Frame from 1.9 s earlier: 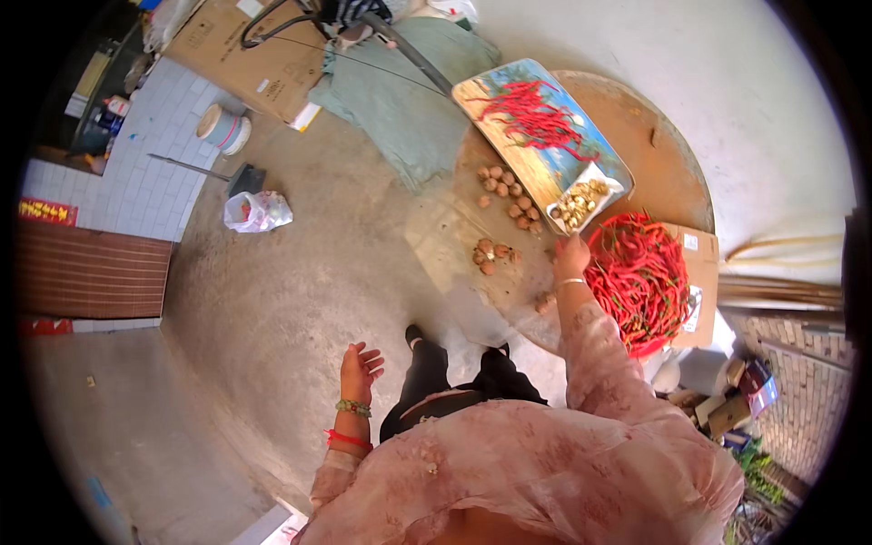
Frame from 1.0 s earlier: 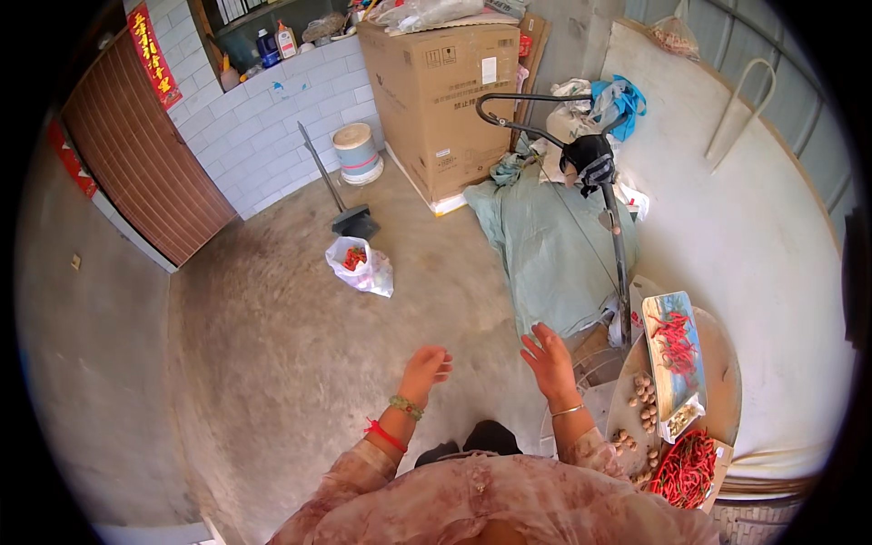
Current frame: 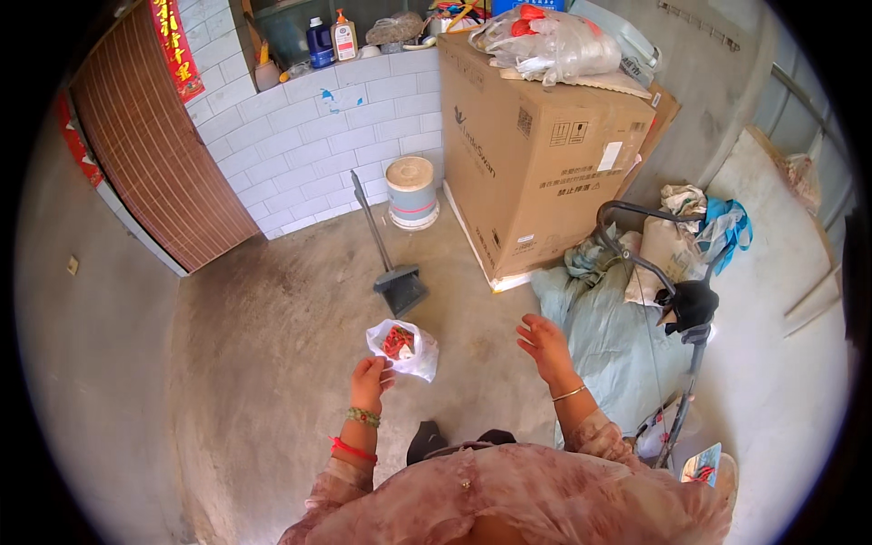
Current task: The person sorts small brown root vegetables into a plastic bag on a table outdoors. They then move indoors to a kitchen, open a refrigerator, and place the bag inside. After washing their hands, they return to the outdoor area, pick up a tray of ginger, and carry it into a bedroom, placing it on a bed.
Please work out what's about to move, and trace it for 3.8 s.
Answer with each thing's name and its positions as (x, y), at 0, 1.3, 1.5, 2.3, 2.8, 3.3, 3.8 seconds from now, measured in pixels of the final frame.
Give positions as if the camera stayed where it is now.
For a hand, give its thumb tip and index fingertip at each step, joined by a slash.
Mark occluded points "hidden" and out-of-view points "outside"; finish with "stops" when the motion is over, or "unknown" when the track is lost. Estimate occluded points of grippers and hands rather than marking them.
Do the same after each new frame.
large translucent bag stuffed with plastic bags: (552, 45) (552, 45) (539, 49) (600, 53) (569, 64) (587, 81) (578, 78)
left hand: (379, 358)/(385, 359) (449, 54)/(451, 57) (480, 33)/(486, 35) (550, 53)/(552, 42) (501, 51)/(502, 49) (416, 70)/(414, 67) (379, 88)/(377, 87)
right hand: (532, 325)/(526, 317) (551, 66)/(531, 35) (552, 61)/(544, 32) (579, 100)/(595, 81) (574, 89)/(573, 68) (586, 96)/(584, 73) (580, 83)/(570, 59)

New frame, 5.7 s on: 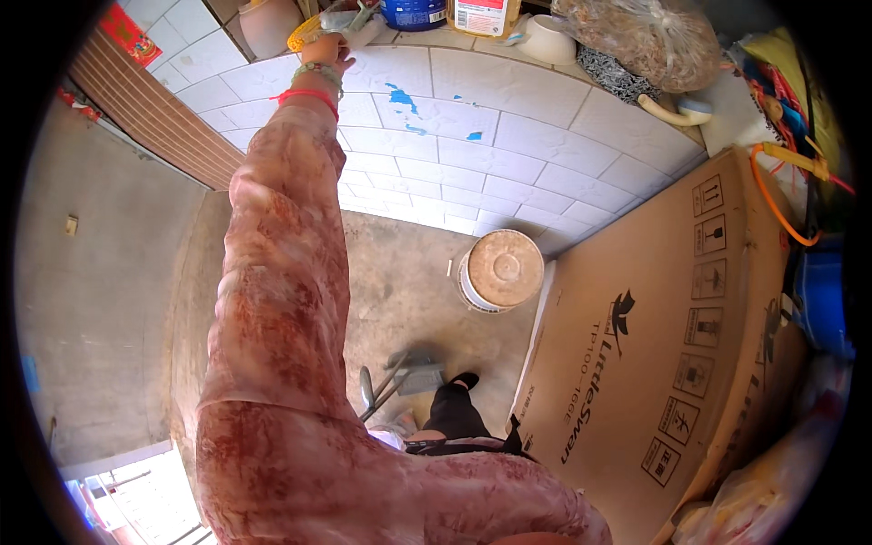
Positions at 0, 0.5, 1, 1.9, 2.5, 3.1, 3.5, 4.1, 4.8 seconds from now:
small clear plastic bag: (352, 26) (682, 190) hidden outside outside outside outside outside outside
left hand: (347, 38)/(345, 34) (596, 198)/(615, 189) unknown

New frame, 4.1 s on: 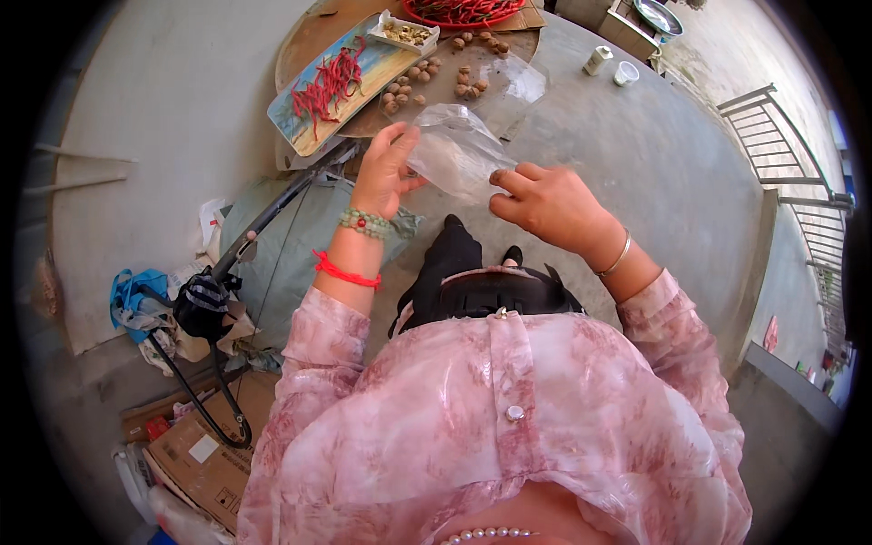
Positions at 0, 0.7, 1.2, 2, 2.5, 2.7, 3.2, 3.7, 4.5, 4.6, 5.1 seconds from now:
small clear plastic bag: (456, 153) (422, 122) (446, 116) (447, 81) (439, 87) (454, 87) (436, 91) (440, 73) (451, 77) stops
first handful of small brown round vegetables: (469, 84) (469, 84) (460, 91) (468, 68) (463, 122) (471, 105) (467, 93) (444, 96) (451, 66) stops
left hand: (413, 137)/(416, 130) (383, 120)/(385, 100) (427, 136)/(423, 128) (448, 106)/(442, 93) (432, 96)/(419, 88) (441, 97)/(432, 94) (446, 115)/(436, 109) (426, 80)/(434, 81) (417, 101)/(430, 107) (421, 101)/(433, 107) (423, 96)/(435, 102)
right hand: (521, 207)/(517, 207) (507, 81)/(497, 78) (468, 115)/(457, 100) (453, 64)/(450, 78) (449, 107)/(453, 112) (461, 94)/(465, 97) (465, 86)/(465, 89) (443, 106)/(437, 95) (484, 59)/(479, 53) (485, 64)/(482, 53) (499, 66)/(493, 64)

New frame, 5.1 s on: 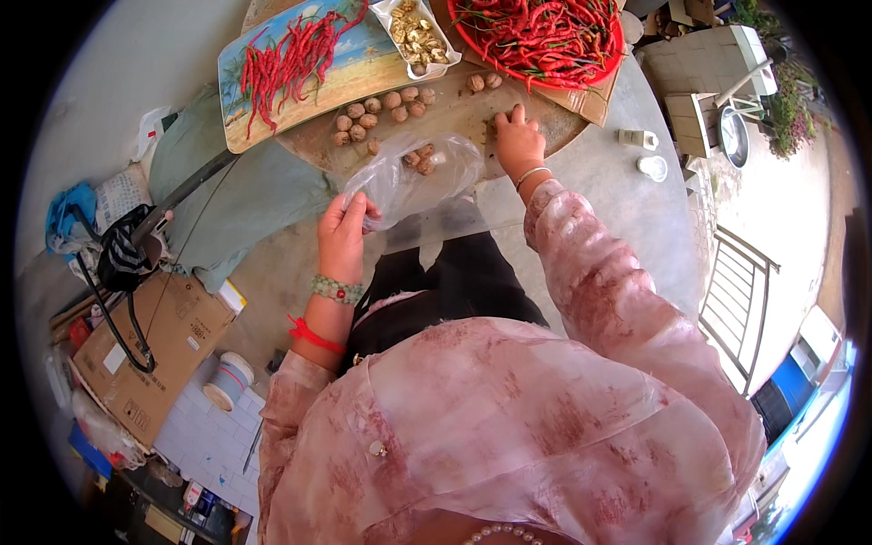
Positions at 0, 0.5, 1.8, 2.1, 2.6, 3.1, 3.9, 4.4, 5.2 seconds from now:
small clear plastic bag: (416, 174) (413, 177) (396, 192) (391, 191) (378, 196) (380, 190) (378, 189) (381, 191) (366, 204)
second handful of small brown round vegetables: (510, 127) (501, 149) hidden hidden hidden hidden hidden hidden hidden
third handful of small brown round vegetables: (409, 102) (409, 102) (409, 102) (409, 102) (409, 102) (406, 108) (411, 111) (425, 117) (390, 183)
left hand: (359, 195)/(370, 207) (362, 198)/(373, 210) (355, 234)/(352, 208) (354, 232)/(349, 205) (355, 232)/(344, 201) (350, 238)/(341, 208) (354, 234)/(343, 204) (352, 229)/(338, 198) (352, 250)/(336, 214)
right hand: (506, 133)/(503, 124) (502, 157)/(500, 147) (475, 99)/(480, 87) (463, 98)/(476, 84) (398, 133)/(398, 110) (409, 132)/(398, 108) (405, 122)/(405, 109) (423, 127)/(423, 110) (390, 185)/(390, 174)

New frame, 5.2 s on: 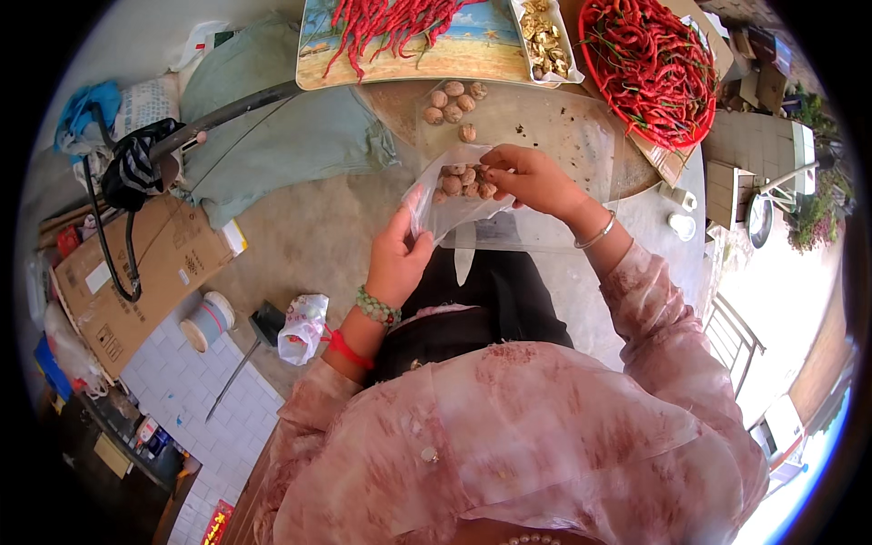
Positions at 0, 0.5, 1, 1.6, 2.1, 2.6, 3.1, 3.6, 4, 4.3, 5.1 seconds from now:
small clear plastic bag: (456, 191) (451, 195) (449, 192) (449, 195) (449, 196) (465, 180) (448, 188) (455, 193) (462, 191) (455, 189) (472, 252)
fourth handful of small brown round vegetables: (450, 102) (446, 99) (445, 105) (445, 103) (447, 104) (464, 95) (455, 186) hidden hidden hidden hidden
left hand: (427, 235)/(419, 191) (426, 233)/(419, 191) (424, 229)/(419, 188) (432, 232)/(427, 192) (429, 231)/(424, 192) (425, 211)/(427, 206) (420, 211)/(425, 176) (419, 218)/(416, 182) (422, 213)/(414, 175) (421, 208)/(411, 167) (488, 267)/(479, 240)
right hand: (487, 180)/(483, 167) (437, 117)/(464, 89) (434, 122)/(454, 92) (433, 127)/(441, 97) (438, 124)/(430, 111) (455, 107)/(456, 82) (457, 199)/(447, 163) (444, 144)/(443, 124) (471, 144)/(469, 130) (496, 200)/(490, 172) (490, 267)/(480, 265)

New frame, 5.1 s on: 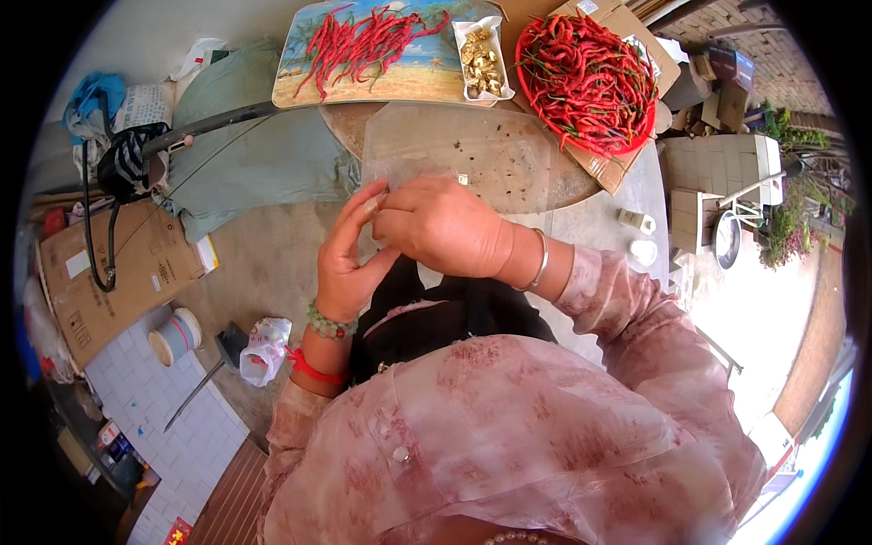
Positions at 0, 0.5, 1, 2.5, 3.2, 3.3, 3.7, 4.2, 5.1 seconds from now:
small clear plastic bag: (386, 225) (357, 286) (287, 376) (300, 454) (285, 433) (278, 419) (274, 404) (269, 408) (276, 415)
clear plastic sheet: (461, 163) (455, 172) (455, 198) (262, 336) (253, 356) (256, 357) (258, 362) (252, 363) (261, 368)
left hand: (402, 240)/(393, 217) (308, 294)/(314, 276) (244, 392)/(248, 382) (305, 477)/(305, 469) (290, 443)/(290, 440) (269, 418)/(276, 418) (257, 381)/(251, 384) (252, 384)/(250, 386) (263, 393)/(260, 392)
right hand: (401, 238)/(390, 233) (526, 225)/(543, 223) (533, 261)/(528, 262) (234, 326)/(244, 320) (223, 362)/(228, 353) (226, 366)/(232, 357) (234, 370)/(237, 354) (210, 330)/(228, 320) (219, 362)/(225, 362)

